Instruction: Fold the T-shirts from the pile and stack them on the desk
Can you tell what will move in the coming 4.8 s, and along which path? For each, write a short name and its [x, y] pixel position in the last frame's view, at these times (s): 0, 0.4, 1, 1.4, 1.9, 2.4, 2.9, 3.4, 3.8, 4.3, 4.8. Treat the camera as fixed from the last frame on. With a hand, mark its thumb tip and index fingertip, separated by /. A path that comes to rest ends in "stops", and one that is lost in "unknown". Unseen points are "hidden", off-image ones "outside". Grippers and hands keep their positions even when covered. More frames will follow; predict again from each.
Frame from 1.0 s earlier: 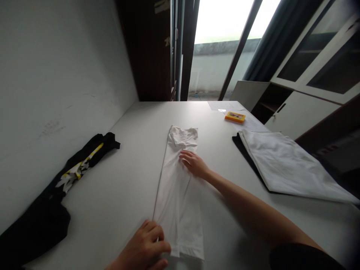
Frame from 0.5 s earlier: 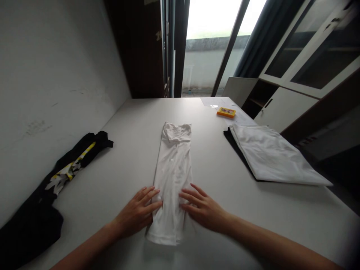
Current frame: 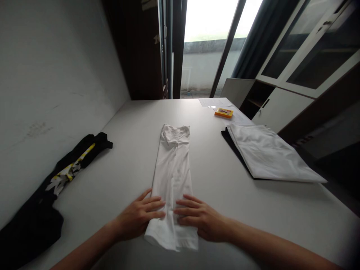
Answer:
white T-shirt: [173, 182] [177, 201] [178, 187] [177, 187] [177, 186] [180, 181] [185, 182] [186, 182] [190, 176] [211, 174] [339, 162]
left hand: [153, 220]/[166, 218] [157, 226]/[169, 241] [159, 161]/[157, 156] [152, 163]/[158, 161] [164, 168]/[164, 157] [195, 240]/[206, 223] [170, 179]/[171, 170] [166, 162]/[165, 150] [171, 158]/[171, 151] [185, 156]/[178, 145] [235, 156]/[234, 139]
right hand: [191, 229]/[176, 225] [202, 224]/[193, 237] [186, 156]/[186, 148] [184, 155]/[181, 147] [173, 172]/[172, 159] [180, 163]/[180, 152] [189, 160]/[189, 152] [188, 169]/[182, 157] [186, 161]/[185, 151] [207, 162]/[199, 150] [273, 163]/[266, 148]

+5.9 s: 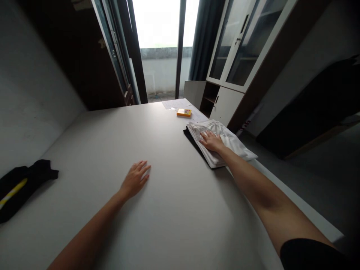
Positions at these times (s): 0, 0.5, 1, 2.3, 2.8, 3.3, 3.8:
white T-shirt: [218, 141] [197, 147] stops
black T-shirt with yellow and white print: [20, 189] outside outside [148, 200] [151, 201] [155, 205] [140, 211]
left hand: [145, 175]/[149, 167] outside [44, 202]/[47, 200] [131, 161]/[131, 159] [116, 171]/[117, 167] [125, 179]/[124, 168] [110, 176]/[114, 174]
right hand: [200, 140]/[201, 133] [190, 138]/[192, 131] [160, 150]/[160, 146] [138, 158]/[134, 156] [140, 167]/[137, 159] [144, 164]/[143, 155] [127, 176]/[128, 176]

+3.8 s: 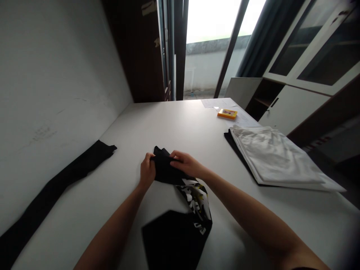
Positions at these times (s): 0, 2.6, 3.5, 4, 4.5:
black T-shirt with yellow and white print: [192, 199] [185, 205] [170, 191] [169, 181] [168, 187]
left hand: [153, 160]/[156, 159] outside [156, 158]/[154, 149] [210, 246]/[221, 229] [243, 269]/[244, 261]

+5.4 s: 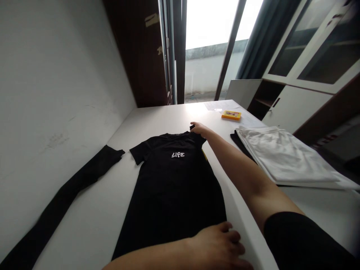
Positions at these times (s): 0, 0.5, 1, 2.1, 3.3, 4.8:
black T-shirt with yellow and white print: [175, 191] [167, 194] [167, 191] [169, 194] [169, 201] [183, 196]
left hand: outside/[246, 269] [189, 262]/[178, 261] [196, 258]/[201, 227] [206, 263]/[216, 248] [139, 231]/[140, 236] [195, 258]/[205, 247]
right hand: [191, 132]/[191, 124] [172, 129]/[172, 124] [169, 151]/[168, 146] [171, 141]/[173, 135] [150, 137]/[149, 138] [168, 157]/[167, 149]

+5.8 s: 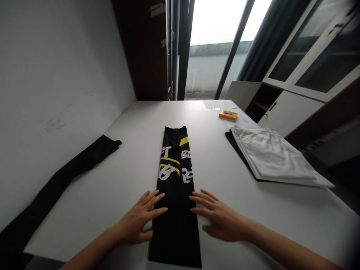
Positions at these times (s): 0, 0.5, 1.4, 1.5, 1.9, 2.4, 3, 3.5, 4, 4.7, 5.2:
black T-shirt with yellow and white print: [176, 187] [176, 186] [180, 192] [181, 192] [179, 183] [179, 182] [181, 182] [180, 183] [179, 184] [188, 187] [244, 196]
left hand: [148, 225]/[167, 210] [160, 215]/[174, 213] [165, 159]/[164, 152] [168, 166]/[169, 158] [172, 169]/[172, 158] [192, 241]/[202, 217] [194, 247]/[207, 216] [197, 250]/[209, 224] [168, 170]/[165, 157] [178, 164]/[175, 161] [216, 166]/[215, 160]
right hand: [207, 227]/[191, 212] [190, 223]/[176, 210] [192, 153]/[189, 150] [192, 156]/[189, 149] [181, 166]/[180, 154] [176, 177]/[168, 168] [168, 177]/[160, 166] [186, 156]/[183, 148] [189, 180]/[191, 175] [194, 173]/[187, 161] [260, 190]/[248, 173]

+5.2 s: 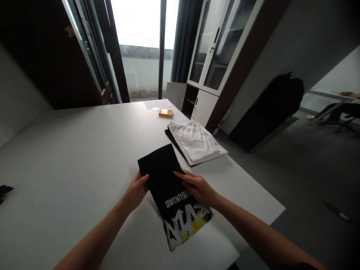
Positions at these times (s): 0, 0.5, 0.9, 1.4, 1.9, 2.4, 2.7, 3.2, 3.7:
black T-shirt with yellow and white print: [173, 195] [208, 139] [200, 137] [201, 137] [200, 142] stops
plain black T-shirt: [4, 192] [4, 192] [4, 192] outside outside [78, 195] [109, 181] [146, 200] [129, 207]
left hand: [150, 173]/[151, 165] [182, 118]/[181, 116] [181, 159]/[183, 154] unknown
right hand: [184, 182]/[173, 171] [212, 133]/[207, 124] [199, 128]/[200, 119] [188, 136]/[189, 128] [171, 148]/[169, 144] [154, 154]/[152, 151] [149, 149]/[150, 145] [118, 164]/[123, 156] [129, 136]/[131, 138]

